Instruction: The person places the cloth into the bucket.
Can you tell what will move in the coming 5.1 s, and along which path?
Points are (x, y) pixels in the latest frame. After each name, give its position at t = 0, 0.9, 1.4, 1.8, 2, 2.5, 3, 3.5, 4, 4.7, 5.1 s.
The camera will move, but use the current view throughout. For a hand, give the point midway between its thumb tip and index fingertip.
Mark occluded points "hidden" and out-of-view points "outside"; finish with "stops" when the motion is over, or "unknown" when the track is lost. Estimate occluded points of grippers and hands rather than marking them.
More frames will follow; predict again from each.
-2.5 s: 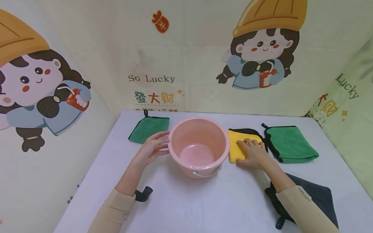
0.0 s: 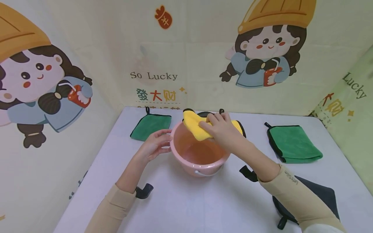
yellow cloth: (211, 125) (202, 134) (200, 142) (200, 144) (200, 145) stops
right hand: (203, 134) (190, 150) (187, 155) (189, 157) (190, 158) (217, 129) (275, 151) (289, 179) (289, 189) (291, 193) (294, 192)

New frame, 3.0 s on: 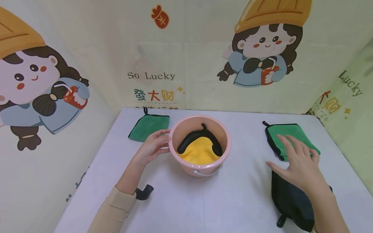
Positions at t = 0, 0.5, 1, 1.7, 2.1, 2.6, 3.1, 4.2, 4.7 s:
dark gray cloth: (301, 200) (301, 200) (304, 200) (308, 200) (311, 200) (314, 194) (308, 164) (243, 122) (224, 124)
right hand: (274, 149) (288, 178) (288, 187) (289, 191) (293, 190) (297, 184) (291, 159) (224, 128) (203, 129)

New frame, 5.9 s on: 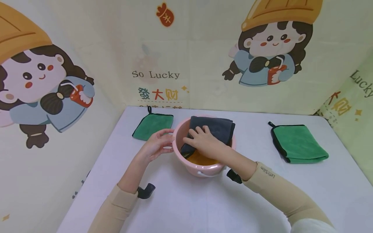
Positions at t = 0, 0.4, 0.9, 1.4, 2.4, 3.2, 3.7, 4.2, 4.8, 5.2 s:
dark gray cloth: (209, 135) (207, 137) (205, 140) (205, 141) stops
green cloth: (298, 144) (298, 144) (298, 144) (298, 144) (298, 144) (298, 144) (299, 144) (300, 143) (301, 142) (293, 132)
right hand: (187, 148) (186, 153) (188, 157) (189, 155) (270, 112) (287, 134) (287, 138) (291, 140) (295, 137) (290, 129)

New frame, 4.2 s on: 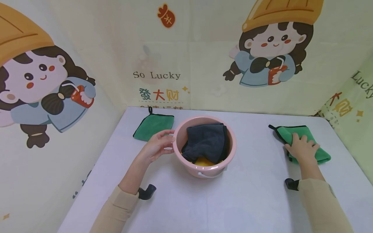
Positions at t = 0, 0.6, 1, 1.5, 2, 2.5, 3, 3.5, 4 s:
green cloth: (301, 143) (302, 142) (294, 132) (282, 117) (260, 114) (234, 121) (218, 128) (207, 133) (204, 135)
right hand: (292, 140) (296, 138) (291, 130) (282, 118) (261, 118) (233, 127) (213, 136) (200, 143) (195, 147)

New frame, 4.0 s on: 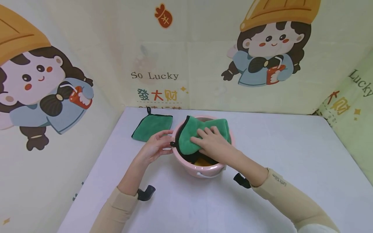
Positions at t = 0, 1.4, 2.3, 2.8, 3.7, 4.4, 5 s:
green cloth: (203, 135) (203, 142) stops
left hand: (173, 136) (173, 135) (174, 134) (173, 135) (161, 127) (159, 133) (157, 132)
right hand: (194, 147) (192, 151) (236, 123) (232, 132) stops

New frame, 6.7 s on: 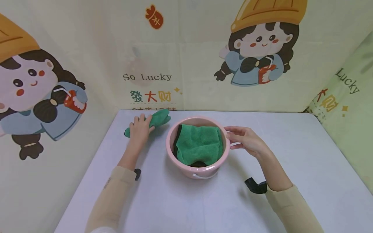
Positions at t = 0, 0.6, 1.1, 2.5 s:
green cloth: (149, 122) (161, 112) (183, 129) (201, 147)
left hand: (152, 122) (161, 114) (184, 134) (209, 158)

